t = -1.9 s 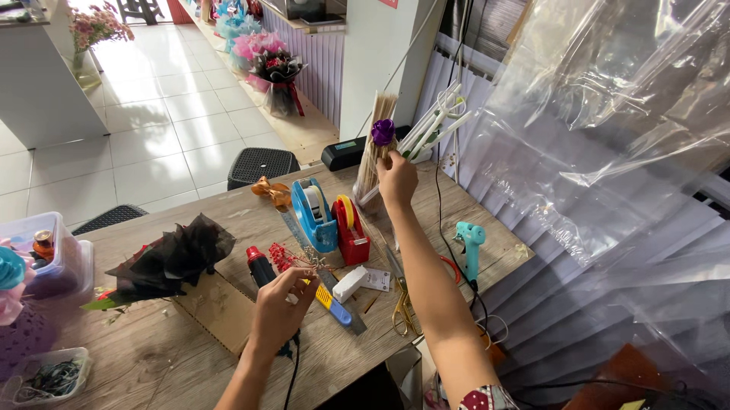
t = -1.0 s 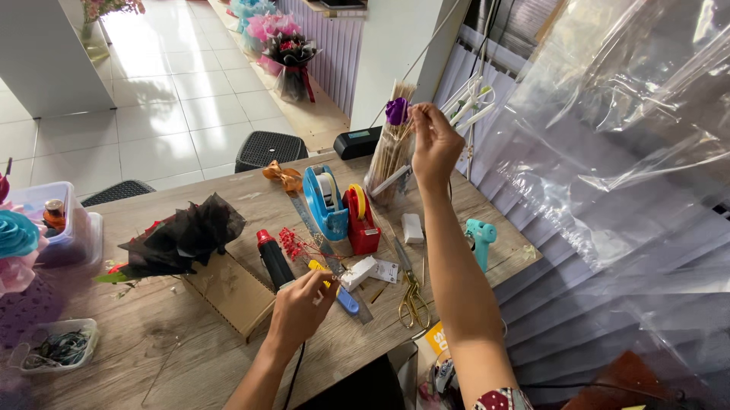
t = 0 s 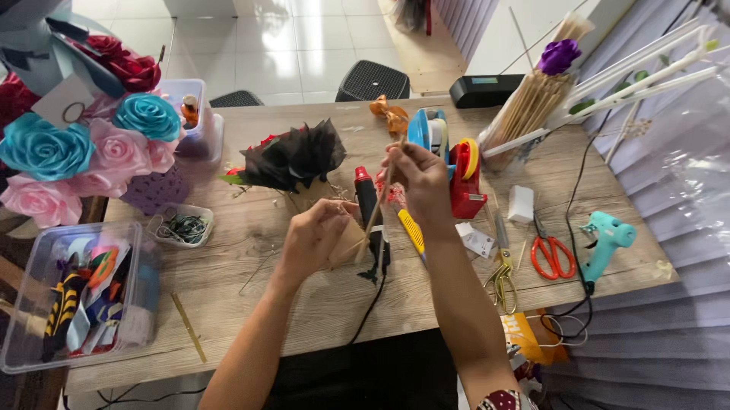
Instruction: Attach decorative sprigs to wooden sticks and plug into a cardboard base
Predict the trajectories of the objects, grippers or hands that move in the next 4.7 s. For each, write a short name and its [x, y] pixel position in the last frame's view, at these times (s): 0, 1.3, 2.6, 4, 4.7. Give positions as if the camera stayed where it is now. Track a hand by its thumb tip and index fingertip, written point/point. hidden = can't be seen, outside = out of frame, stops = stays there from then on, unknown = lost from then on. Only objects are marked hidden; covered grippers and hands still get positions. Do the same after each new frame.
dried pale sprig: [342, 203] [319, 193] [280, 187] [347, 200] [340, 196]
thin wooden stick: [376, 211] hidden [332, 212] [373, 269] [373, 267]
left hand: [348, 216]/[346, 215] [322, 207]/[318, 206] [309, 201]/[305, 196] [361, 229]/[359, 223] [356, 225]/[353, 220]
right hand: [392, 148]/[387, 148] [339, 208]/[338, 209] [328, 209]/[322, 204] [468, 183]/[469, 189] [494, 206]/[495, 211]

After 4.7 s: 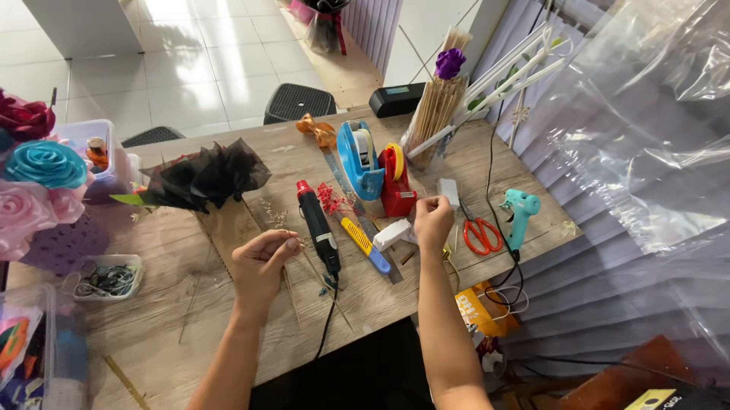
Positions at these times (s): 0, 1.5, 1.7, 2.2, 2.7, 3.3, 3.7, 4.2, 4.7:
dried pale sprig: [274, 216] [234, 208] [236, 207] [238, 214] [248, 220] [249, 218] [254, 216] [252, 216] [262, 217]
thin wooden stick: [319, 279] [291, 259] [289, 261] [288, 264] [295, 265] [301, 266] [302, 266] [299, 268] [295, 289]
left hand: [295, 242]/[292, 238] [259, 230]/[255, 225] [261, 232]/[256, 224] [263, 235]/[263, 230] [273, 241]/[270, 235] [274, 239]/[276, 235] [270, 234]/[271, 229] [267, 232]/[272, 231] [276, 242]/[283, 241]
right hand: [423, 201]/[425, 205] [266, 244]/[272, 244] [266, 243]/[274, 244] [267, 249]/[275, 252] [266, 245]/[273, 240] [272, 243]/[275, 244] [272, 239]/[276, 238] [270, 242]/[272, 239] [282, 239]/[302, 229]

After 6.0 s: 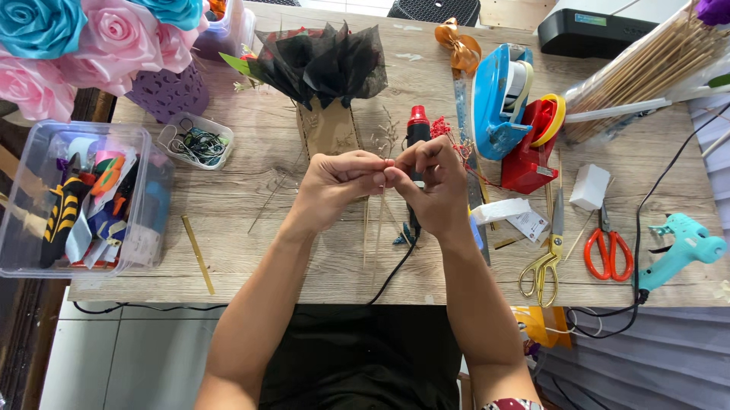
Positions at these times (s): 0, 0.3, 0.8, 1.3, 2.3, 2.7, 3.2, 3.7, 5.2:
dried pale sprig: [389, 134] [395, 138] [410, 138] [411, 134] [426, 136] [431, 126] [436, 121] [442, 118] [409, 97]
thin wooden stick: [380, 222] [369, 216] [363, 196] [364, 196] [376, 191] [378, 193] [382, 193] [395, 194] [372, 182]
left hand: [384, 181]/[387, 166] [384, 179]/[385, 152] [389, 174]/[384, 159] [388, 173]/[389, 160] [394, 170]/[396, 165] [393, 173]/[400, 172] [401, 177]/[409, 175] [403, 182]/[423, 185] [365, 167]/[298, 112]
right hand: [385, 167]/[418, 171] [383, 172]/[395, 166] [395, 158]/[402, 154] [391, 163]/[400, 156] [402, 158]/[409, 154] [402, 163]/[407, 159] [410, 154]/[411, 144] [416, 154]/[416, 156] [389, 148]/[383, 149]

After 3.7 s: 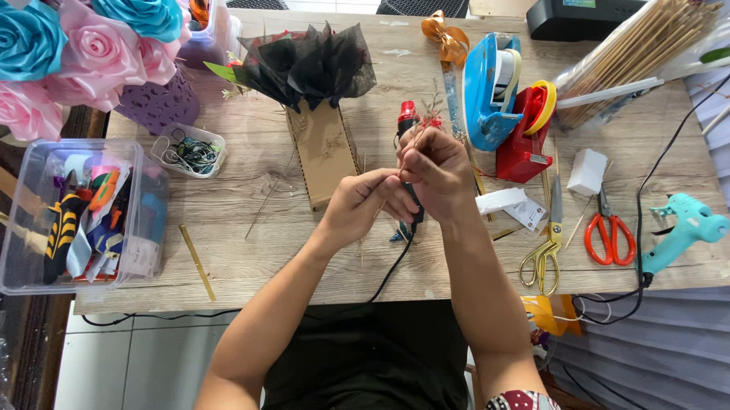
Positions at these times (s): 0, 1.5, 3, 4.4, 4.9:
cardboard base with red flowers and black wrap: [314, 106] [319, 105] [360, 109] [352, 107] [353, 107]
dried pale sprig: [430, 112] [397, 93] [418, 58] outside outside
thin wooden stick: [388, 191] [365, 180] [390, 156] [402, 13] [406, 11]
left hand: [395, 179]/[415, 181] [357, 166]/[287, 115] [354, 147]/[332, 129] stops
right hand: [406, 149]/[407, 151] [380, 145]/[375, 146] [398, 134]/[398, 133] [395, 5]/[395, 16] outside

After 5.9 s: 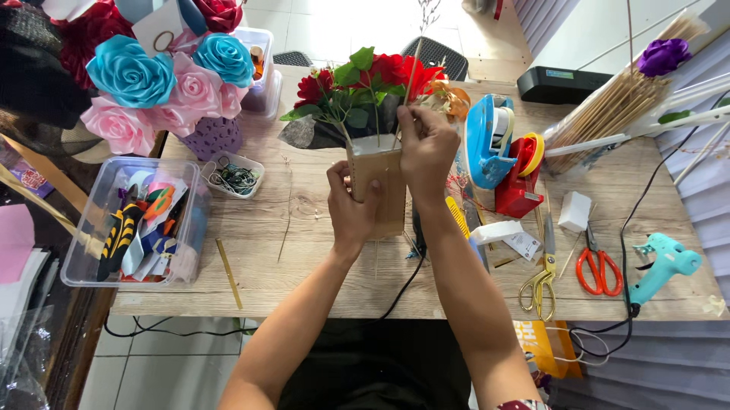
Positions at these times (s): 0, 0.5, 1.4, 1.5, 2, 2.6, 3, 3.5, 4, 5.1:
cardboard base with red flowers and black wrap: [374, 148] [368, 145] [375, 129] [367, 124] [344, 125] [338, 131] stops
dried pale sprig: [427, 16] [406, 35] [418, 48] [410, 51] [370, 65] [362, 71] stops
dried pale sprig: hidden hidden hidden hidden hidden hidden hidden [382, 180] [358, 150] [305, 150]
thin wooden stick: [408, 91] [396, 100] [404, 88] [392, 86] [364, 91] [356, 99] [351, 103] stops
thin wooden stick: [406, 238] [406, 238] [406, 238] [406, 238] [406, 238] [406, 238] [406, 238] [406, 238] [406, 238] [389, 179]
left hand: [375, 182]/[348, 165] [371, 179]/[343, 165] [374, 176]/[343, 145] [363, 171]/[334, 143] [343, 159]/[322, 143] [332, 163]/[314, 149] [317, 156]/[315, 143] [378, 178]/[392, 179] [359, 165]/[361, 160] [337, 161]/[337, 155]
right hand: [402, 104]/[399, 112] [385, 134]/[384, 141] [397, 168]/[399, 156] [401, 166]/[401, 156] [397, 182]/[398, 185] [400, 202]/[401, 201] [394, 207]/[395, 208] [387, 182]/[385, 181] [379, 200]/[387, 195] [389, 183]/[387, 178]

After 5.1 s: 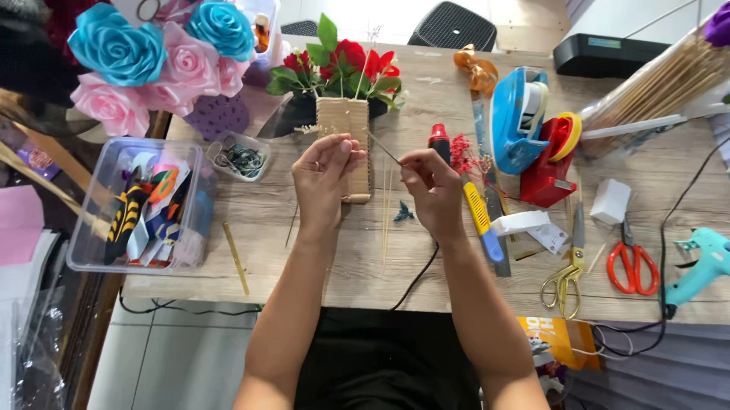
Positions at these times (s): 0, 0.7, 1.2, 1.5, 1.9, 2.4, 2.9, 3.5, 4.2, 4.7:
dried pale sprig: [313, 130] [316, 123] [377, 153] [410, 168] [418, 167] [410, 162] [352, 132] [372, 143] [391, 155] [397, 162]
thin wooden stick: [401, 165] [394, 166] [512, 233] [519, 295] [512, 313] [507, 303] [401, 259] [383, 250] [401, 256] [396, 257]
left hand: [347, 142]/[347, 136] [346, 141]/[344, 133] [400, 179]/[404, 181] [419, 195]/[422, 196] [425, 194]/[428, 196] [420, 186]/[423, 187] [370, 161]/[370, 159] [382, 170]/[384, 167] [397, 187]/[398, 184] [403, 193]/[402, 188]
right hand: [403, 167]/[400, 162] [397, 180]/[392, 172] [539, 170]/[542, 170] [553, 175]/[558, 175] [563, 176]/[561, 176] [572, 201]/[570, 206] [422, 152]/[428, 141] [404, 185]/[403, 180] [403, 196]/[403, 194] [403, 200]/[405, 199]

